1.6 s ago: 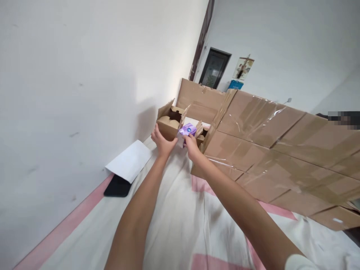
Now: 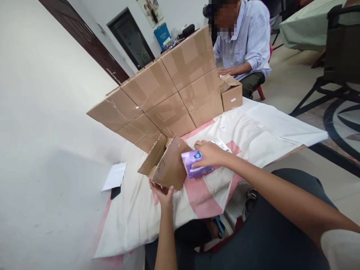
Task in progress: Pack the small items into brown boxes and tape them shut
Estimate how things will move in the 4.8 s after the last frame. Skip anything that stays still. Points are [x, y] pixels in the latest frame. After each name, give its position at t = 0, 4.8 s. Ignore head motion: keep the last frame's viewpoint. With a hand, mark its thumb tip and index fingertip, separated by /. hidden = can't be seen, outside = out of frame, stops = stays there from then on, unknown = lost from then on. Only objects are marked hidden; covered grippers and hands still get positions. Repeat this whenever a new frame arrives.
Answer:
small brown cardboard box: [166, 164] [183, 178]
left hand: [172, 185]/[150, 178] [168, 194]/[159, 177]

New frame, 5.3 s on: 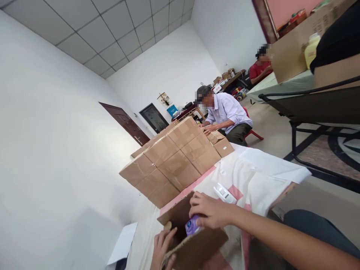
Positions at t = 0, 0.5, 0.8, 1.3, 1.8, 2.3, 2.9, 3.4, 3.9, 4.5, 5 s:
small brown cardboard box: [192, 234] [196, 235] [195, 233] [180, 225] [173, 223] stops
white tape dispenser: [224, 194] [224, 194] [224, 194] [224, 194] [220, 190] [220, 191] [218, 191] [213, 189] stops
left hand: [173, 251]/[175, 230] [169, 238]/[170, 217] [185, 250]/[177, 225] [169, 240]/[165, 218] [234, 199]/[222, 182] [235, 204]/[216, 182] [235, 203]/[214, 181] [229, 197]/[207, 181] [225, 196]/[207, 181] [226, 198]/[207, 181] [228, 198]/[208, 181]
right hand: [193, 226]/[190, 221] [199, 217]/[188, 200] [200, 191]/[199, 193] [216, 171]/[217, 178] [216, 171]/[217, 177] [216, 168]/[217, 174] [215, 175]/[219, 182] [215, 182]/[219, 188] [222, 193]/[224, 191] [228, 198]/[228, 196] [227, 197]/[227, 199]

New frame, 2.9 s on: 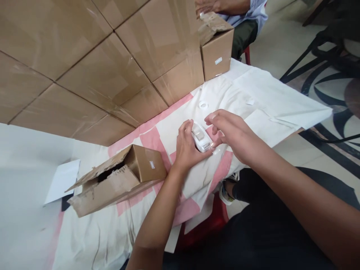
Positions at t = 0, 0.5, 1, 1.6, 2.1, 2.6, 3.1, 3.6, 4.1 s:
white tape dispenser: [200, 137] [191, 133] stops
left hand: [215, 149]/[193, 120] [209, 141]/[182, 118] [204, 139]/[181, 118] [204, 140]/[182, 118] [206, 141]/[182, 117] [206, 141]/[183, 118] [206, 142]/[184, 118] [202, 142]/[183, 118] [202, 142]/[181, 117]
right hand: [207, 113]/[209, 125] [202, 127]/[208, 138] [203, 138]/[204, 134] [206, 141]/[206, 139] [207, 142]/[206, 144] [204, 138]/[214, 142] [201, 132]/[214, 139] [200, 141]/[211, 145] [200, 143]/[202, 149]

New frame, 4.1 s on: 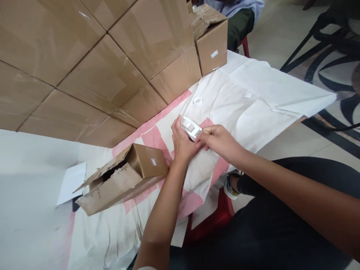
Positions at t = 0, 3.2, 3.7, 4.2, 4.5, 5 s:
white tape dispenser: [191, 128] [196, 135] stops
left hand: [202, 138]/[179, 114] [192, 134]/[189, 129] [198, 141]/[192, 130] [198, 140]/[191, 129] [196, 136]/[192, 130] [193, 132]/[192, 130]
right hand: [200, 138]/[202, 143] [210, 128]/[209, 126] [211, 129]/[210, 127] [210, 128]/[211, 127] [210, 130]/[211, 128] [208, 132]/[215, 135]

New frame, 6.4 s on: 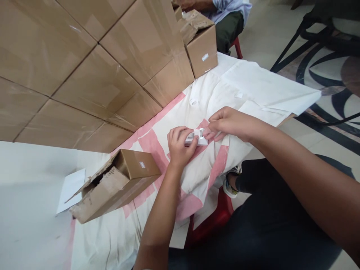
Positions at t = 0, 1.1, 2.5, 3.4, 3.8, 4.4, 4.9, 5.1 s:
white tape dispenser: [194, 137] [195, 137] [192, 136] [192, 137] [192, 137] [193, 137] [193, 137] [186, 136]
left hand: [196, 136]/[194, 132] [192, 135]/[192, 132] [192, 135]/[182, 127] [194, 135]/[182, 126] [195, 136]/[183, 127] [196, 137]/[187, 128] [209, 140]/[189, 123] [197, 139]/[182, 124]
right hand: [202, 131]/[221, 128] [212, 135]/[222, 137] [218, 139]/[225, 137] [215, 141]/[223, 139] [217, 142]/[224, 141] [220, 142]/[223, 142] [219, 141]/[224, 143] [214, 139]/[220, 139]

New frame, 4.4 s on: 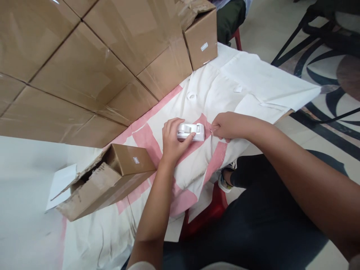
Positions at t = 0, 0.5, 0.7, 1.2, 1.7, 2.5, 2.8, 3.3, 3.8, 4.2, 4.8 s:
white tape dispenser: [190, 132] [190, 132] [183, 131] [172, 128] [177, 131] [174, 128] [175, 129] stops
left hand: [193, 133]/[184, 122] [206, 135]/[186, 117] [194, 134]/[179, 118] [185, 133]/[169, 116] [194, 137]/[175, 115] [188, 129]/[167, 112] [173, 130]/[167, 113] [182, 141]/[172, 134] [190, 138]/[180, 127] [186, 140]/[190, 139] [184, 138]/[189, 134]
right hand: [217, 137]/[221, 138] [216, 137]/[221, 138] [212, 135]/[218, 134] [198, 137]/[207, 136] [198, 140]/[204, 139] [200, 139]/[202, 141] [202, 140]/[205, 135] [205, 143]/[209, 138] [203, 142]/[205, 143] stops

